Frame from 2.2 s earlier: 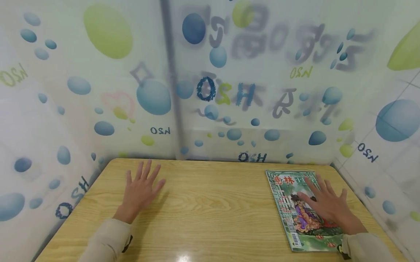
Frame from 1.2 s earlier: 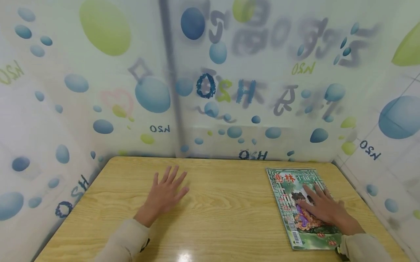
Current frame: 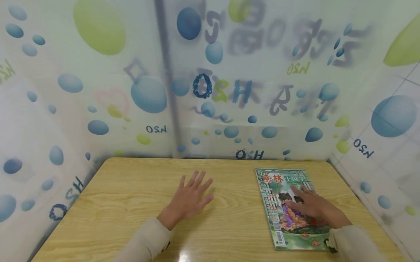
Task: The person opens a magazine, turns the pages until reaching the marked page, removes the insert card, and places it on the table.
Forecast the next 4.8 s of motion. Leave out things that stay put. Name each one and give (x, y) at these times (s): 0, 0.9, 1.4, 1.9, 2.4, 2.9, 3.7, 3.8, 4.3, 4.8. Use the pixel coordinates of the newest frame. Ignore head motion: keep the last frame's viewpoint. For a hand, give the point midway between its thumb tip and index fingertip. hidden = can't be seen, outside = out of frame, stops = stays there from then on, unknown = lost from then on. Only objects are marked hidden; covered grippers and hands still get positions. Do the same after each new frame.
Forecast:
illustrated magazine with green cover: (293, 207) (276, 209) (263, 211) (255, 210) (250, 210) (243, 210) (233, 209) stops
right hand: (287, 194) (275, 200) (264, 202) (256, 202) (250, 202) (247, 207) (254, 226) (254, 226) unknown

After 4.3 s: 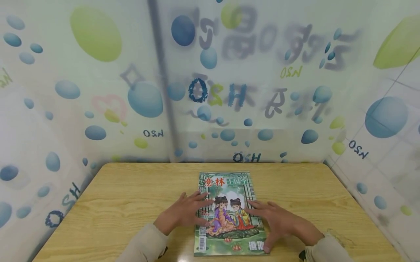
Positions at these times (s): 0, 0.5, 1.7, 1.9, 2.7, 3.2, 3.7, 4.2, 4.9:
illustrated magazine with green cover: (228, 213) (228, 213) (228, 212) (228, 212) (228, 212) (227, 212) (219, 211) (212, 211) (210, 212)
left hand: (208, 213) (212, 215) (236, 231) (234, 227) (225, 220) (210, 215) (203, 222) (199, 223) (200, 219)

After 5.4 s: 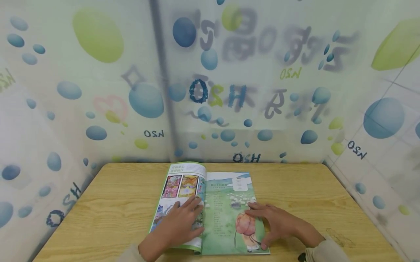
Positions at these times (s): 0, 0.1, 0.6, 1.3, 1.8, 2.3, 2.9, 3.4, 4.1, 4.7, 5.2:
left hand: (200, 218) (200, 218) (206, 220) (211, 228) (210, 223) (215, 224) (216, 231) (210, 231) (204, 231) (200, 227) (199, 225)
right hand: (249, 230) (248, 229) (247, 226) (242, 213) (243, 208) (246, 198) (251, 191) (248, 228) stops

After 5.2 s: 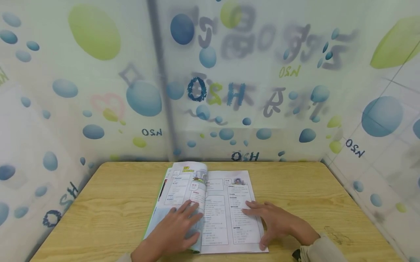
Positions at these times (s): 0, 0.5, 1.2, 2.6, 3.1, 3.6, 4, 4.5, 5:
left hand: (197, 224) (199, 225) (203, 230) (205, 224) (215, 231) (209, 234) (206, 235) (205, 238) (203, 227)

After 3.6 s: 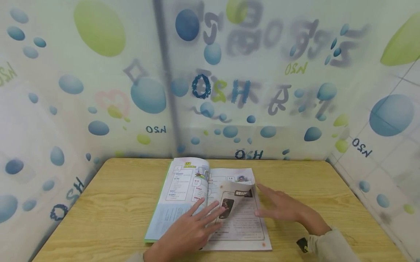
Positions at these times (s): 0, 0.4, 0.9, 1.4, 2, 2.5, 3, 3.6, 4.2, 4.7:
left hand: (212, 232) (209, 232) (208, 235) (207, 225) (205, 218) (204, 217) (203, 217) (207, 220) (208, 224) (211, 219)
right hand: (253, 197) (249, 222) (250, 225) (251, 226) (250, 226) (250, 226) (249, 225) (246, 220) (243, 213) (241, 206)

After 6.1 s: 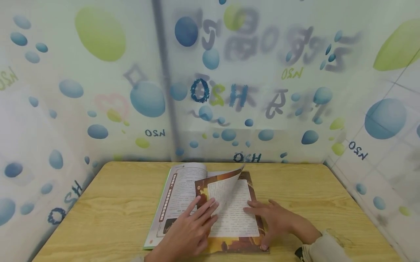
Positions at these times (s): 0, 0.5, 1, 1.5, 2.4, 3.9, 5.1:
left hand: (210, 226) (210, 228) (205, 231) (204, 229) (200, 222) (207, 231) (217, 231)

